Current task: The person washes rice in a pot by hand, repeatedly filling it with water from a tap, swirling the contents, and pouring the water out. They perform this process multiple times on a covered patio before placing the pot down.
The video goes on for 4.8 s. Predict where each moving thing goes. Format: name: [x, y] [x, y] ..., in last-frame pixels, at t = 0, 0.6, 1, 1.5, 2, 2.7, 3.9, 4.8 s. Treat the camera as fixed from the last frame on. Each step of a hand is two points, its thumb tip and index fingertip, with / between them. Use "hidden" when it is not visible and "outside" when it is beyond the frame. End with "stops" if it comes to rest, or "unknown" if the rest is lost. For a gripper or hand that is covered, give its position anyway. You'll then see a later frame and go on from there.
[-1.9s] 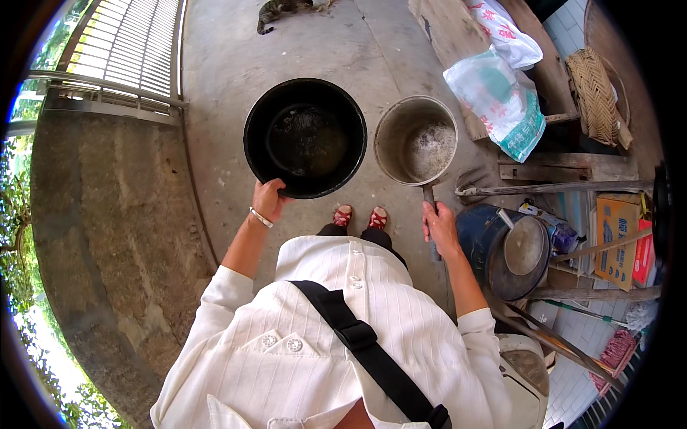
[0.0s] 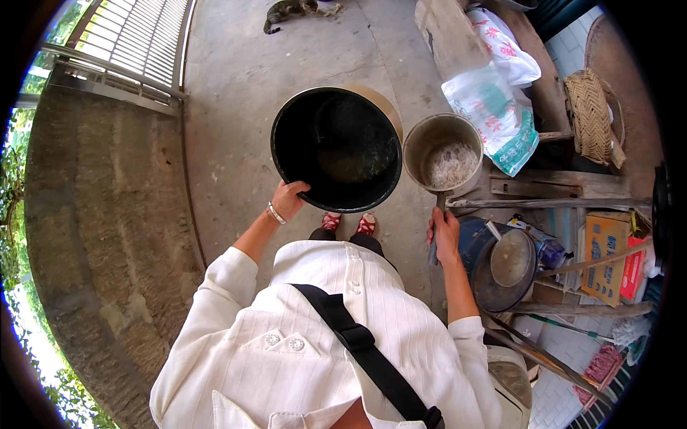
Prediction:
gold rice cooker pot with black interior: [337, 148] [345, 121] [332, 98] [332, 90] [330, 76] [254, 18] [155, 18] outside
aluminum saucepan with long handle: [442, 153] [422, 163] [398, 157] [394, 145] [381, 127] [294, 62] outside outside
left hand: [309, 184]/[309, 172] [304, 160]/[306, 148] [290, 146]/[270, 111] [298, 138]/[271, 99] [296, 130]/[268, 97] [233, 61]/[209, 41] [155, 32]/[145, 35] outside
right hand: [435, 208]/[433, 218] [420, 218]/[420, 230] [408, 215]/[407, 229] [404, 204]/[403, 217] [394, 181]/[395, 194] [310, 95]/[314, 107] outside/[206, 0] outside

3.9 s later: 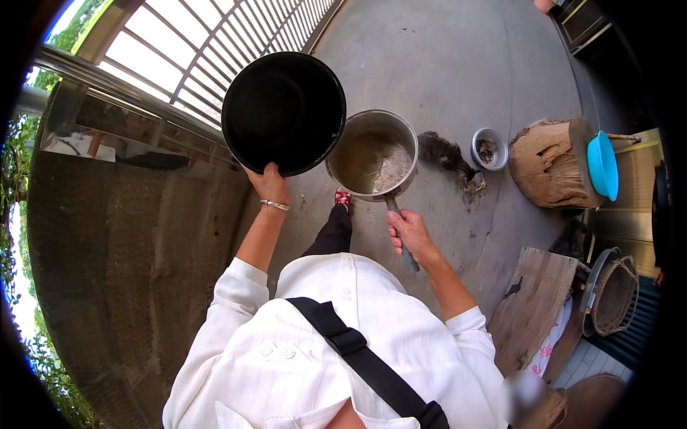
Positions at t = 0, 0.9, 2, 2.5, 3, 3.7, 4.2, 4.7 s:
gold rice cooker pot with black interior: [283, 114] outside outside outside outside outside outside outside
aluminum saucepan with long handle: [372, 154] outside outside outside outside outside outside outside
left hand: [273, 164]/[252, 146] [353, 10]/[335, 3] outside outside outside outside outside outside
right hand: [390, 213]/[393, 225] [439, 6]/[441, 13] outside outside outside outside outside outside

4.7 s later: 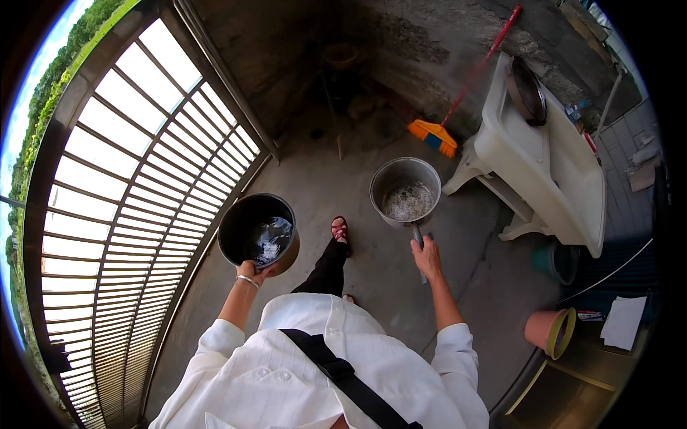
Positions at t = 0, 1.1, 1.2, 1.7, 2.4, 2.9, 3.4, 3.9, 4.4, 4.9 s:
gold rice cooker pot with black interior: [259, 234] [295, 127] [297, 124] [304, 121] [310, 115] [312, 111] stops
aluminum saucepan with long handle: [406, 191] [375, 36] [366, 32] [340, 38] [342, 46] [340, 40] [345, 40] [370, 33] [365, 50] [366, 54]
left hand: [255, 262]/[259, 254] [306, 141]/[308, 147] [311, 137]/[314, 143] [327, 127]/[328, 135] [334, 117]/[333, 126] [335, 114]/[335, 122] [335, 116]/[337, 122] [337, 116]/[340, 122] [340, 117]/[343, 123] [340, 111]/[342, 118]
right hand: [413, 242]/[418, 247] [395, 52]/[399, 54] [388, 46]/[391, 47] [366, 43]/[366, 42] [368, 48]/[369, 49] [359, 43]/[358, 41] [360, 29]/[353, 28] [358, 22]/[346, 26] [362, 37]/[346, 34] [360, 39]/[353, 38]

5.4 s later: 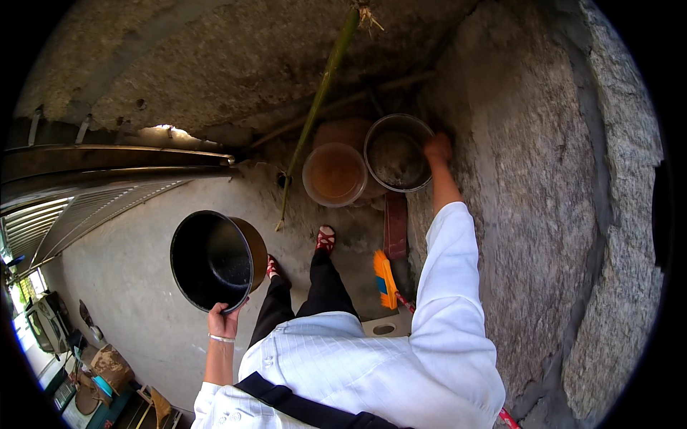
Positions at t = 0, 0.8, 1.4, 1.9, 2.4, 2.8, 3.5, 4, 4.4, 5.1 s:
aluminum saucepan with long handle: [399, 153] [406, 157] [421, 178] [417, 159] [413, 158] [409, 150] [399, 144] [403, 142] [399, 139] [396, 138]
right hand: [428, 140]/[433, 140] [433, 169]/[431, 169] [447, 198]/[447, 198] [440, 187]/[441, 186] [433, 183]/[433, 185] [431, 177]/[431, 177] [416, 170]/[416, 169] [422, 164]/[421, 167] [416, 164]/[416, 164] [414, 160]/[417, 166]

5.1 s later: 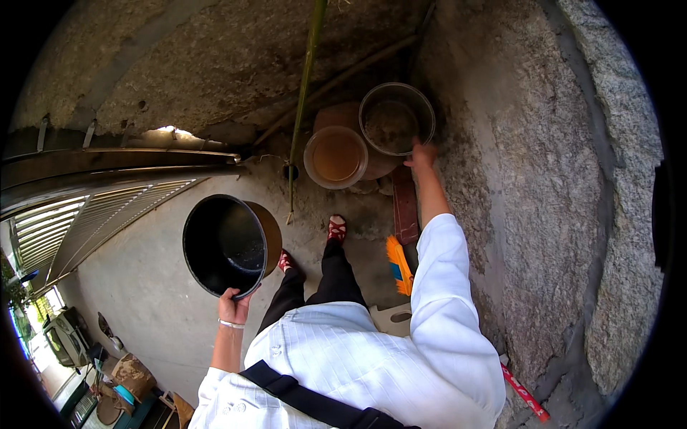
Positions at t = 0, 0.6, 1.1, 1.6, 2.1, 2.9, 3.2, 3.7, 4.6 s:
clear round plastic bowl: [335, 157] [335, 157] [338, 156] [342, 161] [399, 123] [413, 117] [415, 111] [414, 113] [397, 107]
right hand: [415, 139]/[420, 146] [343, 164]/[342, 158] [360, 168]/[361, 168] [366, 175]/[357, 174] [420, 147]/[412, 146] [437, 137]/[446, 122] [439, 130]/[448, 116] [438, 132]/[450, 117] [432, 125]/[437, 98]

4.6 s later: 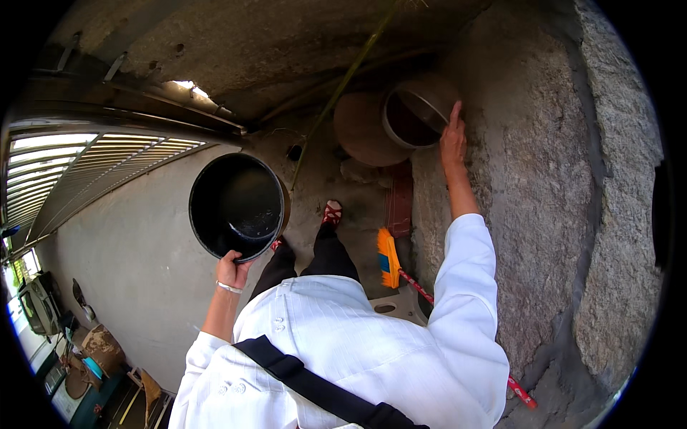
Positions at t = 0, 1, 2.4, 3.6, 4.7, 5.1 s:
gold rice cooker pot with black interior: [238, 207] [237, 206] [305, 172] [338, 148] [310, 179] [294, 193]
clear round plastic bowl: [426, 103] [356, 135] stops
left hand: [239, 253]/[243, 246] [230, 253]/[226, 240] [309, 223]/[267, 169] [393, 167]/[400, 129] [301, 225]/[270, 210] [289, 237]/[259, 225]
right hand: [449, 125]/[460, 103] [369, 154]/[367, 152] [339, 195]/[340, 178] [361, 177]/[352, 172] [372, 163]/[361, 168] [365, 157]/[364, 156]

